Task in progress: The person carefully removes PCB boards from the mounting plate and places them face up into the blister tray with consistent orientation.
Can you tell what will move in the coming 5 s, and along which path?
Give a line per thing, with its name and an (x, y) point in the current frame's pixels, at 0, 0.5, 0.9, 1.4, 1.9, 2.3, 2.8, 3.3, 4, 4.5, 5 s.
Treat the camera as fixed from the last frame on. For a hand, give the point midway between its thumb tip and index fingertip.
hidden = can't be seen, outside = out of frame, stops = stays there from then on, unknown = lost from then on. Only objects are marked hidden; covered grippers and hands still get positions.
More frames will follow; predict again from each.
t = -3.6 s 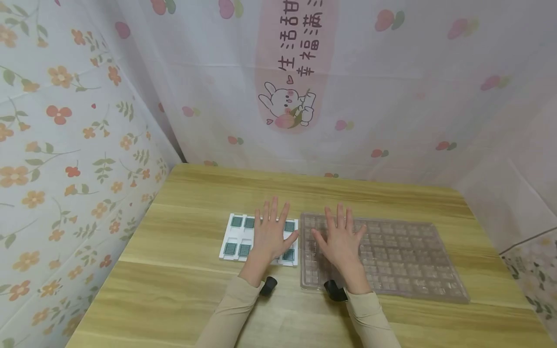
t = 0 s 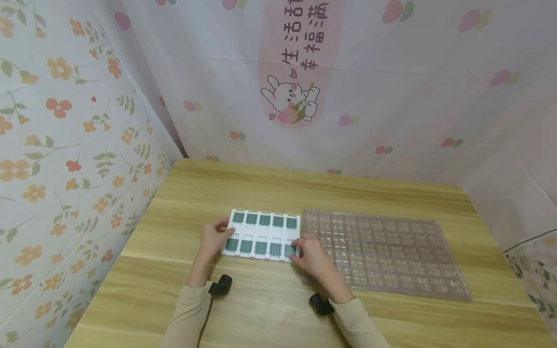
small green square PCB: (290, 250) (290, 248) (292, 246) (298, 239) (304, 235) (306, 231) (310, 225) (312, 221) (311, 216) stops
right hand: (294, 254) (294, 252) (297, 250) (302, 242) (308, 238) (311, 235) (314, 229) (316, 224) (316, 218) stops

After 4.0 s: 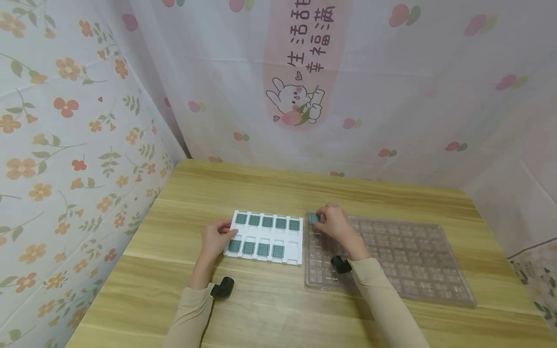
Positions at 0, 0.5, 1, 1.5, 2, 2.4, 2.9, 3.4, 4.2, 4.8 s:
right hand: (319, 220) (319, 220) (320, 220) (320, 219) (319, 220) (319, 220) (318, 223) (315, 226) (309, 234) (300, 240)

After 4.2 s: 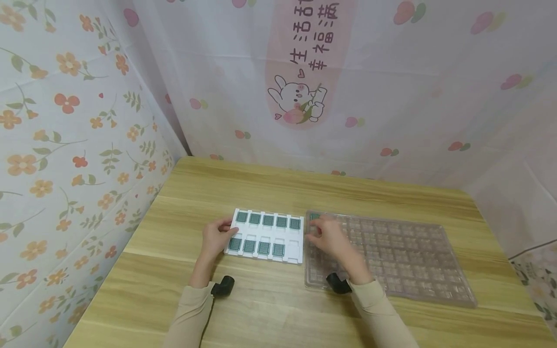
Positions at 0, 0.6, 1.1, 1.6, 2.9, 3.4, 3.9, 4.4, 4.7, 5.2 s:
small green square PCB: (278, 249) (278, 249) (278, 249) (278, 249) (278, 249) (280, 247) (284, 244) (293, 239) (298, 237) (305, 234)
right hand: (310, 232) (301, 238) (294, 241) (288, 245) (282, 251) (283, 249) (288, 246) (296, 242) (302, 240) (308, 237)

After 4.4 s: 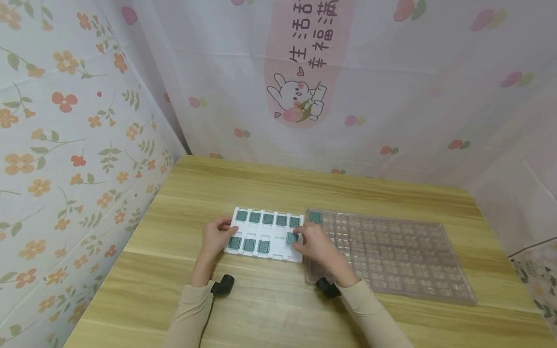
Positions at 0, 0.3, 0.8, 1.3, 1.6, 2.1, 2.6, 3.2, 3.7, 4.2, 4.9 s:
small green square PCB: (292, 238) (298, 236) (305, 233) (311, 232) (315, 232) (320, 228) (326, 223) (328, 217) stops
right hand: (296, 240) (301, 238) (308, 236) (314, 235) (318, 234) (325, 231) (331, 225) (333, 219) stops

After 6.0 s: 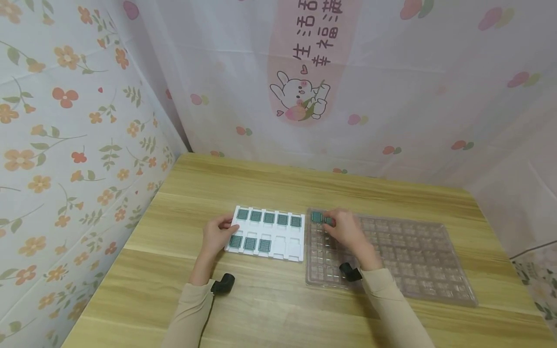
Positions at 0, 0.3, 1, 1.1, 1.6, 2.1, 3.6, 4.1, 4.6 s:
right hand: (326, 223) (323, 225) (313, 230) (311, 230) (301, 236) (293, 239) (275, 245) (271, 245) (268, 245)

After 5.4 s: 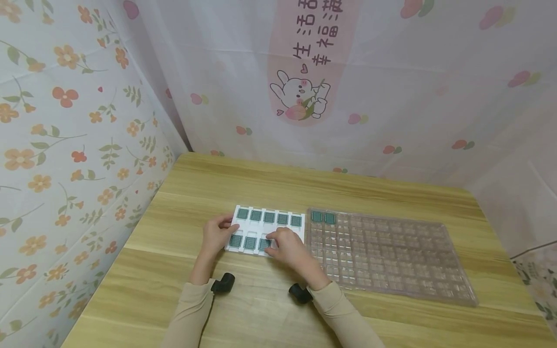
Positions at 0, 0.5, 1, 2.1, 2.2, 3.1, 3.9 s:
small green square PCB: (265, 245) (265, 244) (264, 244) (273, 238) (275, 237) (290, 234) (305, 230)
right hand: (268, 245) (268, 246) (269, 246) (277, 241) (278, 240) (294, 236) (308, 233)

